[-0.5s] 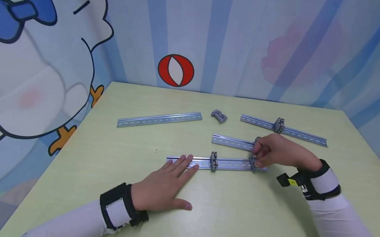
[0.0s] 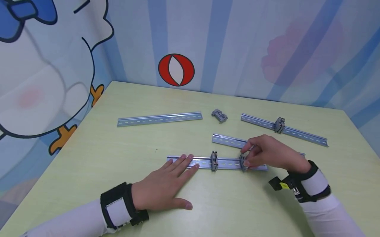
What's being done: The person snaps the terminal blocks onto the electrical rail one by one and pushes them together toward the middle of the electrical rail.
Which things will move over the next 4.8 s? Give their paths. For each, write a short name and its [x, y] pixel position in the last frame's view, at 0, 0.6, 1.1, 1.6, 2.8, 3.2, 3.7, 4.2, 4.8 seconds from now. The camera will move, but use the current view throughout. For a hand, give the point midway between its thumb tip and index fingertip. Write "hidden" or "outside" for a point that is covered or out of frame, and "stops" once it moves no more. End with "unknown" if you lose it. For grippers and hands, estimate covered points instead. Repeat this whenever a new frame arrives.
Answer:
slotted metal rail with mounted terminal blocks: [217, 164] [217, 164] [217, 164] [217, 164] [209, 163] [201, 158] [200, 152] [200, 147] [200, 148]
gray terminal block: [243, 163] [241, 162] [240, 162] [219, 161] [210, 161] [200, 156] [200, 150] [200, 145] [201, 145]
right hand: [239, 157] [237, 156] [235, 156] [218, 154] [237, 160] [229, 157] [228, 152] [227, 148] [221, 144]

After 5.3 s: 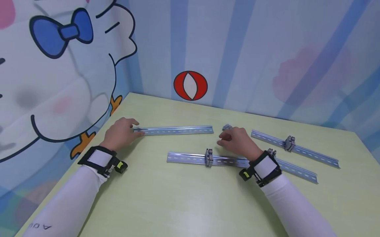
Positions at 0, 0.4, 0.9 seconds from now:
right hand: [216, 139] [208, 128] [208, 131]

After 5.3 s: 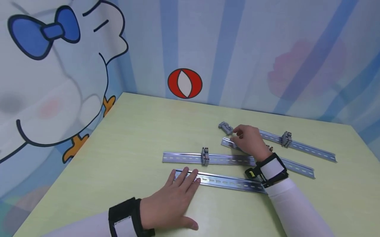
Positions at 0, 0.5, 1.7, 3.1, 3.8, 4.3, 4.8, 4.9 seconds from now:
gray terminal block: [226, 127] [226, 127] [229, 131] [268, 182] [271, 184] stops
right hand: [229, 133] [225, 128] [227, 130] [259, 176] [263, 178] [261, 177] [264, 175] [264, 176]

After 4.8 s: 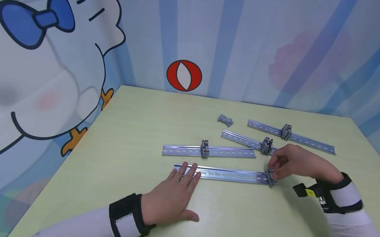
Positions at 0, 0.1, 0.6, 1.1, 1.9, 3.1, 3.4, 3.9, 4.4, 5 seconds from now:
gray terminal block: [270, 176] [270, 177] [259, 175] [241, 173] [226, 172] [218, 172] stops
right hand: [264, 168] [264, 168] [253, 167] [237, 165] [223, 164] [218, 158] [222, 147] [224, 124] [223, 118] [223, 119]

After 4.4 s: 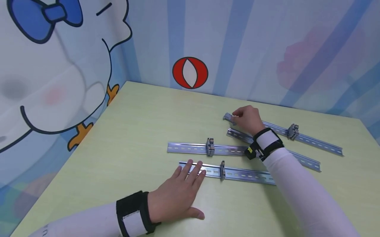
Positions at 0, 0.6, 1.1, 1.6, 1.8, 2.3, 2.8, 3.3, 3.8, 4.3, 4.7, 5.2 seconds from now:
gray terminal block: [230, 118] [230, 118] [231, 116] [237, 125] [242, 132] [256, 153] [269, 171] [282, 179] [284, 178] stops
right hand: [229, 117] [228, 118] [227, 116] [232, 124] [236, 129] [248, 148] [260, 163] [271, 170] [274, 168] stops

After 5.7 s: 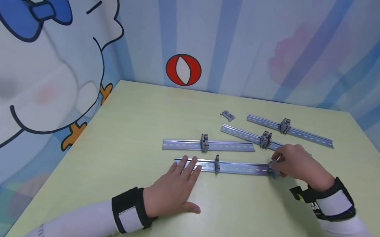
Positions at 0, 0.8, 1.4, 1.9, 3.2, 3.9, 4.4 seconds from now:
gray terminal block: [274, 169] [273, 168] [263, 168] [250, 166] [222, 164] stops
right hand: [265, 161] [266, 160] [258, 159] [246, 158] [219, 159] stops

